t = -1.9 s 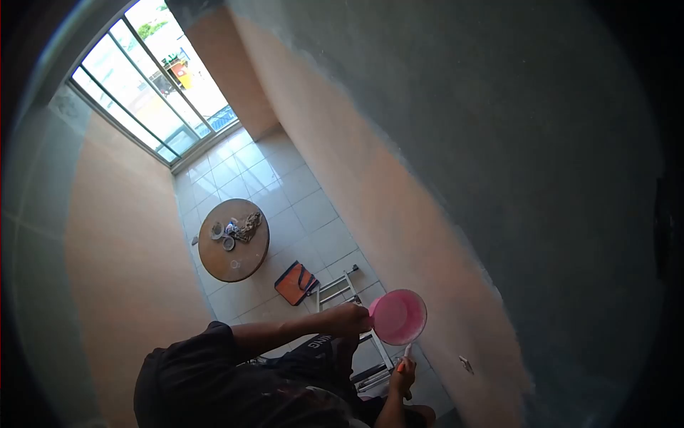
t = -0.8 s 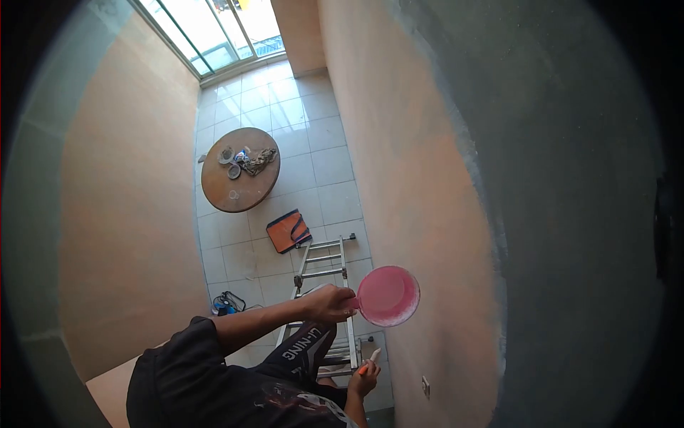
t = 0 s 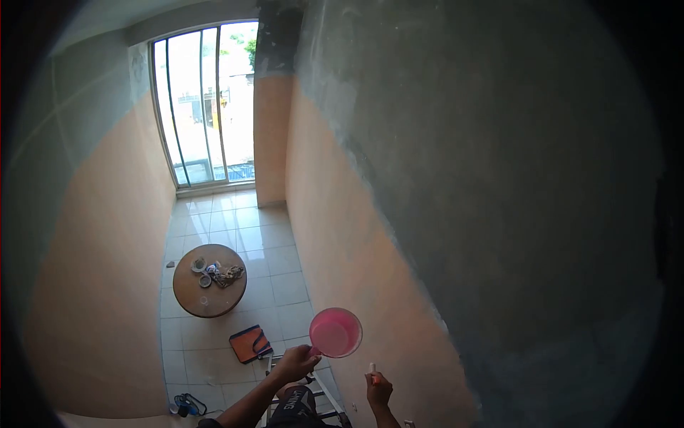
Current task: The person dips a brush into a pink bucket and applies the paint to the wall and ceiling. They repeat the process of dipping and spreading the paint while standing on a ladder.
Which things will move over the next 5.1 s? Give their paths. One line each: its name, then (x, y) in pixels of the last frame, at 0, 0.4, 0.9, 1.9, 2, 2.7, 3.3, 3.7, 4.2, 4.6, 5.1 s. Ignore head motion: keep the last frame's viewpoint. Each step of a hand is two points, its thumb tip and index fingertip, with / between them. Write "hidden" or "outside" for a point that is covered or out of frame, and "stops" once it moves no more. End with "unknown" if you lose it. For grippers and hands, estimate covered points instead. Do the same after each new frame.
pink plastic paint bucket with handle: (336, 333) (329, 331) (342, 335) (349, 339) (350, 339) (362, 347) (366, 349) (370, 349) (365, 353) stops
wide paintbrush with orange-tipped handle: (373, 372) (401, 317) (375, 334) (361, 335) (366, 337) (383, 349) (395, 356) (395, 361) (378, 349) stops
left hand: (320, 358)/(314, 359) (315, 355)/(308, 358) (329, 360)/(320, 361) (336, 363)/(329, 362) (337, 362)/(330, 361) (344, 369)/(338, 368) (350, 371)/(340, 370) stops
right hand: (365, 375)/(370, 374) (410, 317)/(414, 314) (374, 334)/(375, 327) (355, 338)/(357, 333) (359, 338)/(362, 334) (378, 348)/(381, 344) (408, 356)/(408, 354) (413, 362)/(411, 359) (372, 352)/(376, 348) (363, 355)/(366, 350) (369, 354)/(374, 351)

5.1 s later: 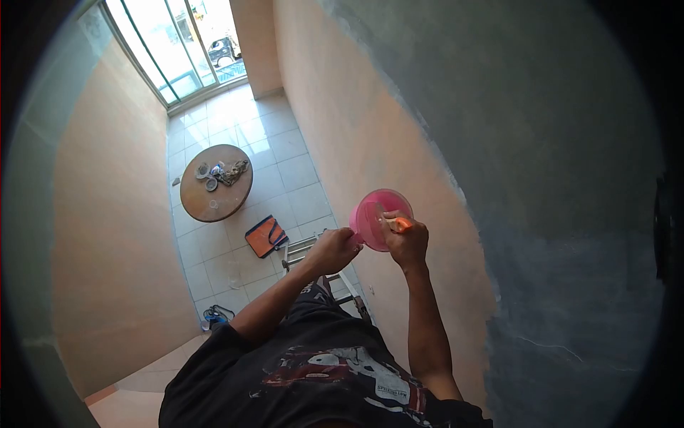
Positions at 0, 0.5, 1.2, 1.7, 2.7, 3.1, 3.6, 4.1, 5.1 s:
pink plastic paint bucket with handle: (377, 220) (377, 206) (392, 204) (398, 208) (394, 202) (394, 199) (399, 204) (390, 199) (372, 185)
wide paintbrush with orange-tipped handle: (391, 220) (409, 218) (462, 179) hidden hidden hidden hidden hidden hidden
left hand: (361, 246)/(354, 244) (360, 235)/(353, 238) (363, 231)/(356, 236) (368, 234)/(361, 238) (370, 225)/(364, 232) (371, 223)/(364, 233) (375, 225)/(367, 235) (365, 224)/(358, 234) (356, 209)/(350, 220)
right hand: (382, 221)/(387, 218) (429, 222)/(426, 217) (485, 202)/(482, 192) unknown

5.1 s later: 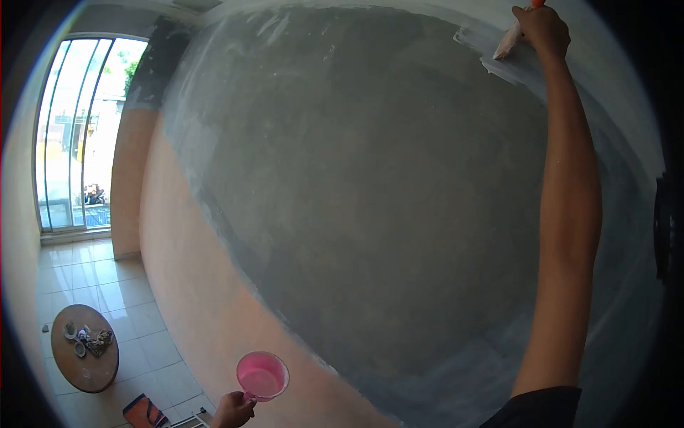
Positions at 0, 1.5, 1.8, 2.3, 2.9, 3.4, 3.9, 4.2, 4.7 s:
pink plastic paint bucket with handle: (262, 377) (293, 385) (295, 389) (270, 381) (273, 372) (274, 369) (248, 357) (250, 361) (255, 362)
wide paintbrush with orange-tipped handle: (515, 31) (565, 85) (628, 143) (515, 26) (490, 15) (501, 27) (289, 342) (257, 351) (275, 360)
left hand: (256, 400)/(253, 410) (279, 407)/(274, 414) (282, 413)/(277, 420) (260, 404)/(257, 412) (264, 395)/(260, 403) (263, 394)/(258, 401) (246, 386)/(240, 393) (247, 390)/(240, 396) (250, 392)/(243, 397)
right hand: (520, 12)/(537, 17) (574, 76)/(580, 82) (630, 131)/(636, 138) (519, 12)/(533, 19) outside/(517, 7) (517, 12)/(526, 24) (286, 336)/(290, 335) (252, 358)/(254, 355) (270, 361)/(270, 358)

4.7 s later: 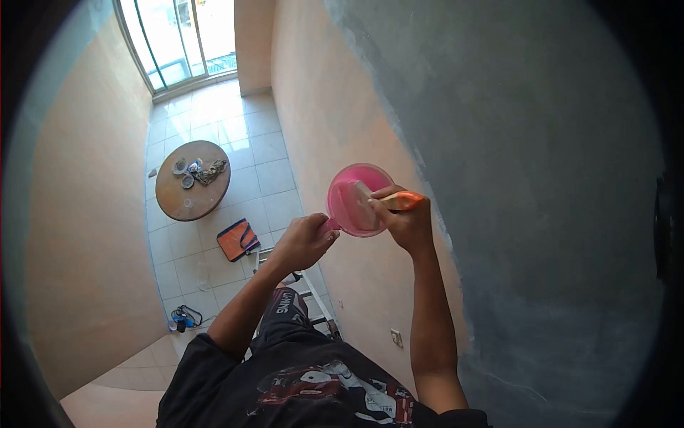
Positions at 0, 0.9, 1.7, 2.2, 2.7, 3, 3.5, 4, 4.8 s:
pink plastic paint bucket with handle: (356, 200) (362, 220) (371, 214) (377, 215) (380, 203) (379, 206) (382, 210) (381, 211) (388, 210)
wide paintbrush with orange-tipped handle: (379, 203) (366, 209) (419, 226) hidden hidden hidden hidden hidden hidden
left hand: (336, 233)/(327, 235) (342, 246)/(333, 242) (346, 242)/(337, 246) (344, 243)/(336, 247) (351, 230)/(343, 239) (350, 231)/(343, 238) (353, 233)/(346, 240) (354, 235)/(347, 241) (360, 233)/(352, 238)
right hand: (373, 203)/(375, 199) (361, 213)/(364, 209) (441, 238)/(438, 230) unknown

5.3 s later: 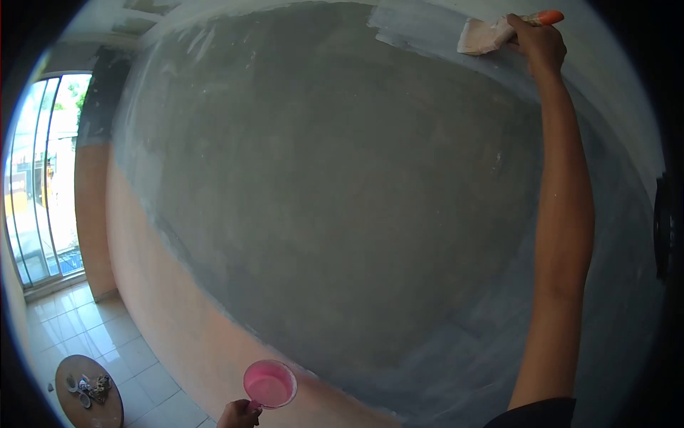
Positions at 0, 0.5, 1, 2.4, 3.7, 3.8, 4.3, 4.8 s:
pink plastic paint bucket with handle: (269, 384) (269, 390) (264, 388) (312, 417) (326, 425) (330, 427) (334, 427) outside
wide paintbrush with orange-tipped handle: (500, 32) (618, 119) (519, 60) (551, 234) (545, 215) (520, 283) (566, 188) (522, 286)
left hand: (260, 410)/(258, 417) (260, 415)/(258, 425) (257, 413)/(254, 424) outside outside outside outside outside
right hand: (507, 14)/(519, 27) (619, 99)/(627, 109) (506, 13)/(519, 13) (552, 243)/(552, 242) (547, 224)/(549, 229) (532, 275)/(531, 280) (570, 198)/(569, 198) (524, 287)/(523, 281)

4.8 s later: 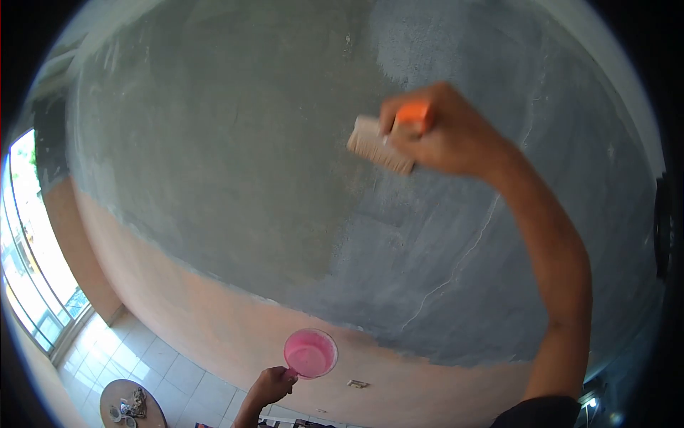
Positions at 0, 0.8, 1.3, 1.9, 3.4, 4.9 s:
pink plastic paint bucket with handle: (310, 354) (301, 357) (308, 358) (316, 358) (266, 366) (278, 353)
wide paintbrush with orange-tipped handle: (391, 137) (338, 264) (433, 128) (487, 115) (276, 361) (336, 261)
left hand: (295, 378)/(290, 384) (287, 384)/(282, 388) (293, 384)/(289, 388) (300, 383)/(295, 387) (266, 393)/(261, 392) (272, 385)/(270, 390)
right hand: (395, 138)/(391, 131) (351, 273)/(346, 274) (438, 144)/(430, 138) (486, 128)/(478, 122) (268, 365)/(269, 364) (352, 261)/(357, 252)

